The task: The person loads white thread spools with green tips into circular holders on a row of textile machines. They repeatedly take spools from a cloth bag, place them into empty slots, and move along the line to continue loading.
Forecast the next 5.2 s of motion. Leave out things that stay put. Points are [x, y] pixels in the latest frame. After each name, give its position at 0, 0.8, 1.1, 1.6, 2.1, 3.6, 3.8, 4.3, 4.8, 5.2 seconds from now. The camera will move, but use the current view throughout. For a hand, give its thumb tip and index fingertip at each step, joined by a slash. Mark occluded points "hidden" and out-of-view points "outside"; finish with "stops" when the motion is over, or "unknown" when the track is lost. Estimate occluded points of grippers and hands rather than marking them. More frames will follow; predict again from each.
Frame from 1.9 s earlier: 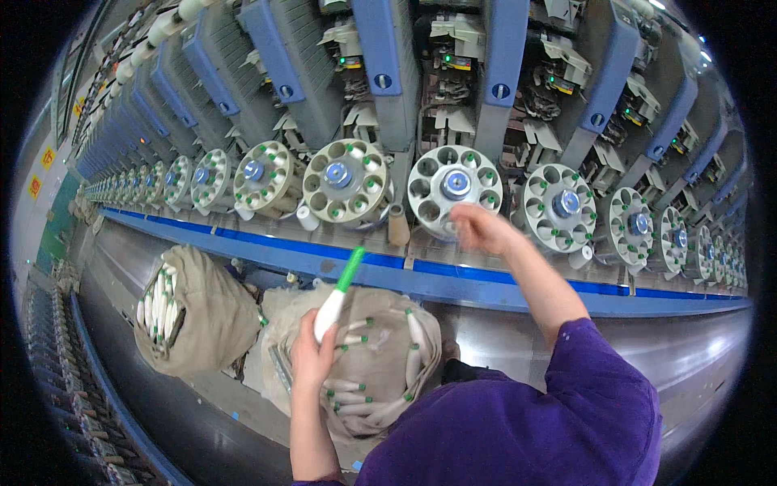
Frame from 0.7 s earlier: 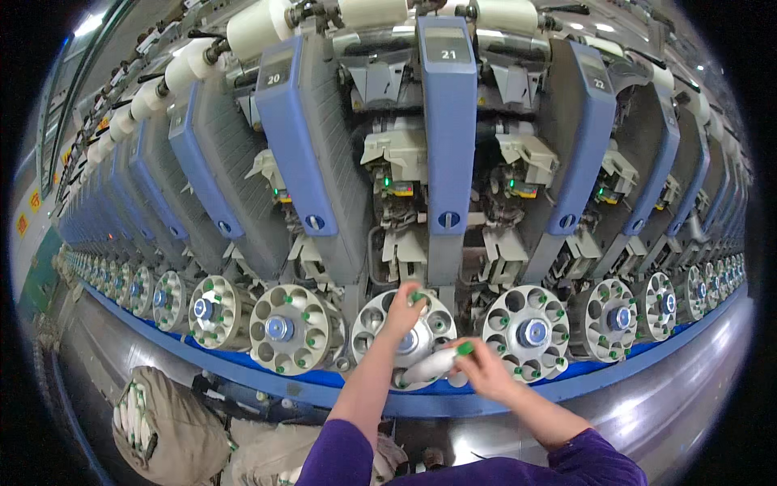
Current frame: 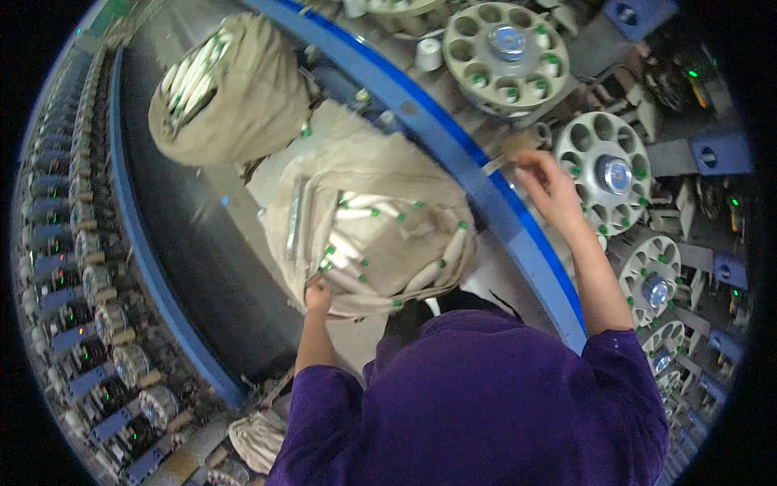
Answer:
open beige cloth bag of spools: [370, 231] [328, 172] stops
bunch of white green-tipped spools: hidden [436, 255] [449, 225] [471, 182] [565, 136] [585, 117] [560, 158] hidden hidden hidden
left hand: [326, 286]/[322, 280] [349, 268]/[358, 254] [335, 268]/[344, 266] [462, 132]/[479, 136] [532, 80]/[548, 92] [589, 123]/[592, 112] [586, 141]/[588, 137] [383, 200]/[374, 198] [349, 182]/[352, 170] [344, 169]/[350, 161]
right hand: [522, 177]/[523, 155] [452, 275]/[454, 261] [461, 251]/[457, 242] [505, 208]/[488, 202] [620, 196]/[605, 187] [646, 207]/[639, 208] [643, 213]/[645, 213] [628, 201]/[644, 187] [399, 214]/[410, 215] [389, 190]/[399, 191]

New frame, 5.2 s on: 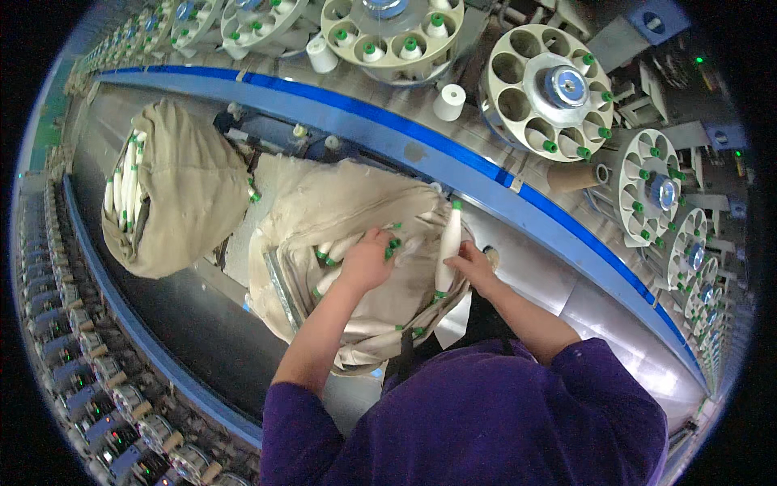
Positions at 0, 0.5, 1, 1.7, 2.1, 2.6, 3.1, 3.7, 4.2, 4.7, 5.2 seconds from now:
open beige cloth bag of spools: [358, 267] [358, 267] [358, 267] [358, 267] [358, 267] [358, 267] [358, 267] [358, 267] [358, 267] [283, 213] [248, 221]
bunch of white green-tipped spools: [448, 249] [426, 182] [477, 116] [485, 90] [511, 65] [438, 87] [493, 108] [498, 95] [507, 101] hidden hidden
left hand: [387, 254]/[388, 241] [363, 144]/[376, 142] [404, 65]/[429, 76] [419, 33]/[445, 44] [518, 60]/[523, 37] [382, 15]/[390, 11] [487, 68]/[485, 70] [482, 108]/[475, 100] [493, 141]/[480, 130] [261, 253]/[223, 262] [198, 289]/[205, 280]
right hand: [446, 260]/[450, 252] [571, 231]/[570, 252] [549, 122]/[556, 88] [571, 126]/[558, 114] [547, 117]/[535, 125] [528, 123]/[526, 149] [633, 130]/[619, 147] [570, 102]/[563, 108] [543, 114]/[536, 122] [598, 103]/[600, 100] [281, 160]/[288, 172]

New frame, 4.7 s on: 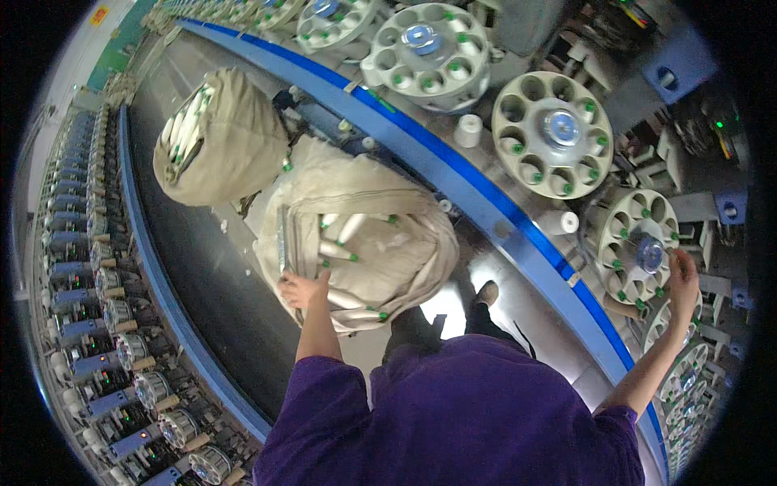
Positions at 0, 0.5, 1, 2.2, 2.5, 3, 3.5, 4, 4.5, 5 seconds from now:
open beige cloth bag of spools: [362, 243] [322, 243] [296, 214] [317, 197] stops
bunch of white green-tipped spools: hidden hidden hidden [392, 190] [389, 189] [479, 130] [493, 122] [485, 124] [478, 125] [502, 129]
left hand: [328, 276]/[284, 271] [251, 290]/[258, 282] [225, 211]/[211, 209] [317, 199]/[317, 192] [348, 139]/[367, 146] [434, 95]/[447, 71] [450, 90]/[464, 89] [434, 85]/[455, 83] [422, 86]/[446, 81] [452, 86]/[476, 85]
right hand: [671, 256]/[673, 250] [383, 196]/[382, 207] [343, 160]/[350, 160] [386, 203]/[403, 202] [436, 186]/[415, 211] [572, 178]/[562, 162] [567, 155]/[562, 157] [615, 185]/[610, 192] [594, 195]/[589, 200] [544, 180]/[544, 166]

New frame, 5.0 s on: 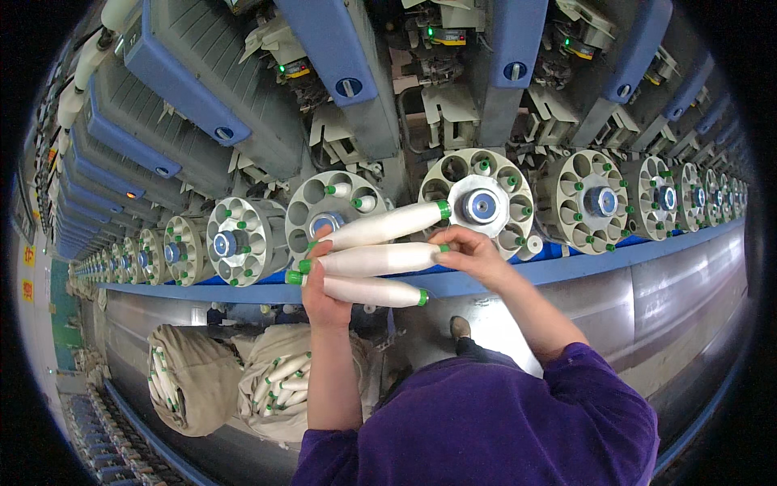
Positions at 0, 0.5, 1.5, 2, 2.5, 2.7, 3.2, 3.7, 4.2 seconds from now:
open beige cloth bag of spools: [297, 383] [297, 383] [297, 383] [283, 403] [284, 377] [284, 377] [284, 377] hidden hidden
bunch of white green-tipped spools: [374, 259] [379, 247] [413, 332] [313, 437] [286, 420] [265, 416] [235, 477] [205, 465] [187, 457]
white spool with green tip: hidden hidden hidden hidden [328, 370] [301, 362] [251, 454] [172, 439] [166, 378]
left hand: [311, 265]/[328, 246] [318, 248]/[332, 227] [410, 286]/[404, 273] [313, 425]/[311, 422] [284, 399]/[284, 395] [266, 397]/[261, 390] [222, 467]/[223, 464] outside [181, 450]/[185, 450]
right hand: [440, 260]/[432, 246] [532, 182]/[525, 194] [509, 202]/[501, 188] [344, 368]/[334, 351] [347, 367]/[336, 359] [306, 355]/[304, 346] [239, 446]/[248, 450] [174, 446]/[180, 440] [166, 381]/[169, 377]

